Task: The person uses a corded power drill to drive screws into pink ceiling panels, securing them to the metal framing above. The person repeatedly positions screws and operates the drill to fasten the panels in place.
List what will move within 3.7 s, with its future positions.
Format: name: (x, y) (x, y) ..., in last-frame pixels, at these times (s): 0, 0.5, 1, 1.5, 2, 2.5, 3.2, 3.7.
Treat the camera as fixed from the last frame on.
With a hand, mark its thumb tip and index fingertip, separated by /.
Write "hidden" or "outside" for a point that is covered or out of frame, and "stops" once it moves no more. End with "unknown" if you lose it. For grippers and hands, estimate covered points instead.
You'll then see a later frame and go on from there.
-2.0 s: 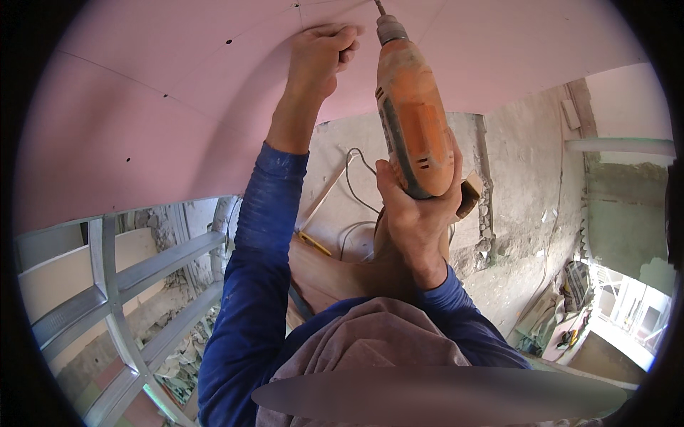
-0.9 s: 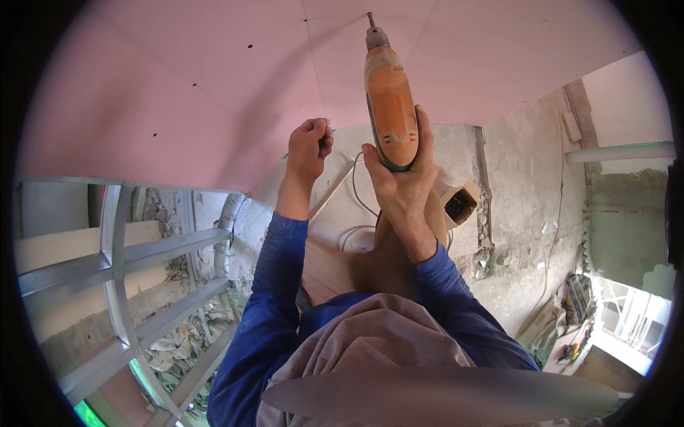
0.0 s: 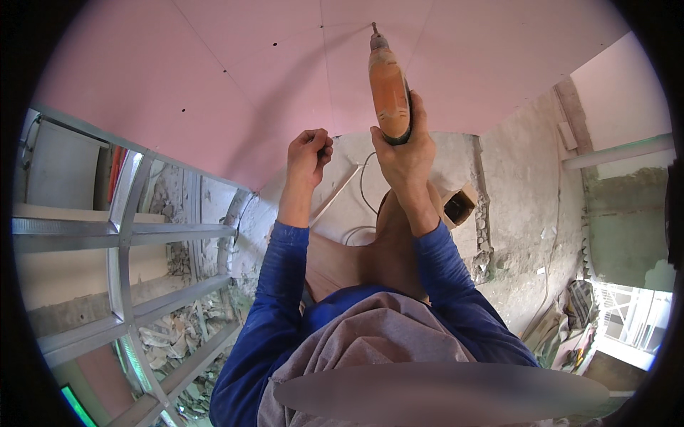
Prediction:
orange corded power drill: (389, 92) (390, 91) (424, 106) (449, 126) (455, 129) (449, 118) (446, 116) (448, 111)
black drywall screw: (336, 137) (337, 137) (345, 88) (400, 41) (414, 45) (417, 31) (427, 30) (425, 30)
left hand: (325, 131)/(324, 134) (324, 132)/(328, 130) (341, 90)/(347, 93) (392, 35)/(397, 39) (410, 36)/(415, 42) (416, 33)/(422, 36) (401, 48)/(406, 57) (403, 51)/(411, 60)
right hand: (378, 128)/(415, 91) (379, 128)/(416, 91) (409, 148)/(443, 110) (440, 167)/(467, 128) (444, 165)/(472, 130) (432, 152)/(468, 121) (428, 148)/(466, 116) (430, 144)/(466, 111)

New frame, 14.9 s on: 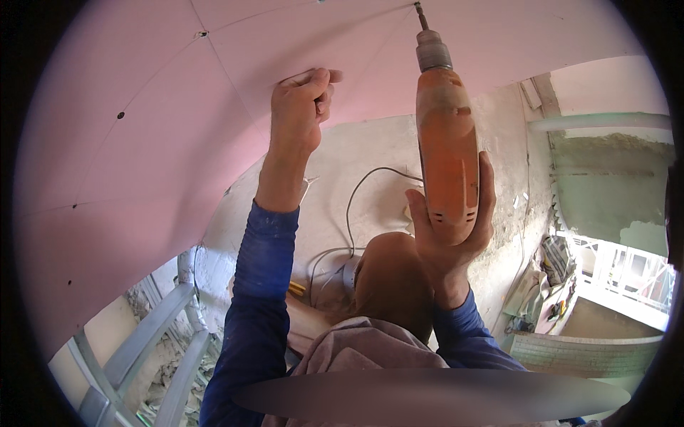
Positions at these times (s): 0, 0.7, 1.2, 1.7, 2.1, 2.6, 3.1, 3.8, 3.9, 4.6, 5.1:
orange corded power drill: (447, 152) (442, 144) (441, 139) (432, 131) (453, 167) (474, 213) (489, 221) (501, 174) (505, 161) (523, 148) (533, 150)
black drywall screw: hidden hidden hidden hidden hidden (393, 107) (400, 121) (453, 34) (462, 25) (492, 27) (521, 40)
left hand: (326, 65)/(338, 78) (321, 66)/(333, 77) (317, 116)/(323, 120) (298, 167)/(301, 163) (338, 130)/(333, 129) (415, 118)/(413, 121) (437, 138)/(423, 137) (495, 55)/(494, 64) (495, 43)/(496, 52) (498, 32)/(497, 42) (469, 40)/(462, 52)
right hand: (412, 192)/(485, 153) (420, 187)/(485, 141) (420, 185)/(482, 136) (411, 175)/(467, 132) (433, 217)/(462, 164) (466, 262)/(475, 208) (485, 269)/(491, 211) (483, 214)/(503, 174) (482, 198)/(507, 164) (502, 176)/(522, 149) (512, 181)/(531, 151)

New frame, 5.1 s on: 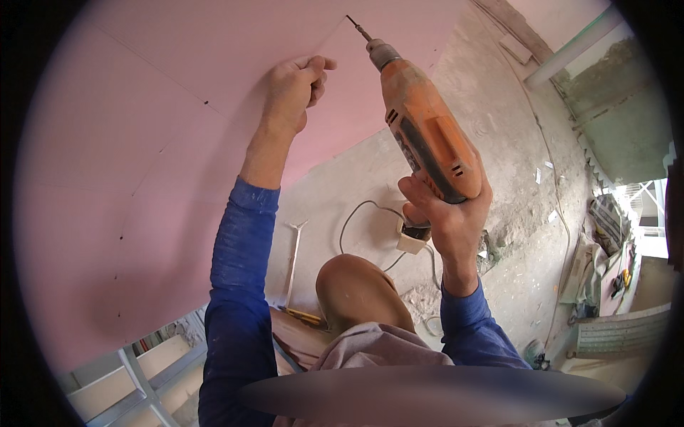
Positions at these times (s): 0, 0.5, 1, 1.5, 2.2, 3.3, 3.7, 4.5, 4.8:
orange corded power drill: (429, 130) (428, 124) (427, 123) (424, 110) (425, 148) (302, 352) (303, 344) (302, 340) (339, 278)
black drywall screw: hidden hidden hidden hidden hidden (237, 293) (237, 289) (233, 284) (225, 222)
left hand: (321, 56)/(332, 69) (324, 58)/(338, 69) (324, 61)/(340, 70) (324, 63)/(340, 72) (289, 261)/(295, 259) (230, 294)/(235, 289) (231, 292)/(237, 287) (223, 284)/(230, 279) (229, 226)/(245, 220)
right hand: (400, 185)/(438, 129) (398, 180)/(440, 125) (398, 178)/(446, 122) (400, 163)/(445, 101) (403, 194)/(433, 150) (342, 365)/(302, 344) (341, 361)/(305, 334) (336, 359)/(306, 327) (357, 320)/(360, 262)

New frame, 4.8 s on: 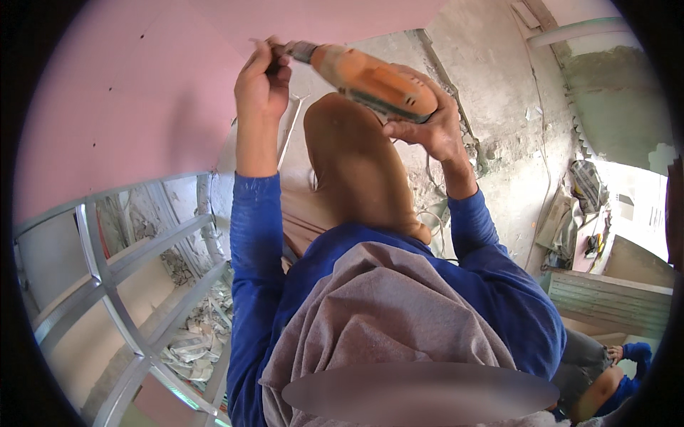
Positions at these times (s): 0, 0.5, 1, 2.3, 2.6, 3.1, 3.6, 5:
orange corded power drill: (372, 82) (403, 89) (401, 95) outside (353, 3) (287, 87) (279, 95) (233, 164)
black drywall screw: (254, 41) (370, 31) (371, 41) hidden hidden (171, 39) (159, 57) (143, 168)
left hand: (258, 44)/(275, 43) (268, 72)/(277, 77) (285, 130)/(290, 130) (273, 162)/(277, 161) (266, 180)/(271, 179) (267, 179)/(271, 178) (268, 178)/(274, 177) (185, 184)/(191, 176)
right hand: (384, 130)/(393, 74) (405, 96)/(400, 88) (404, 103)/(397, 98) (480, 33)/outside (402, 43)/(338, 26) (317, 113)/(292, 95) (304, 127)/(288, 100) (254, 196)/(244, 160)

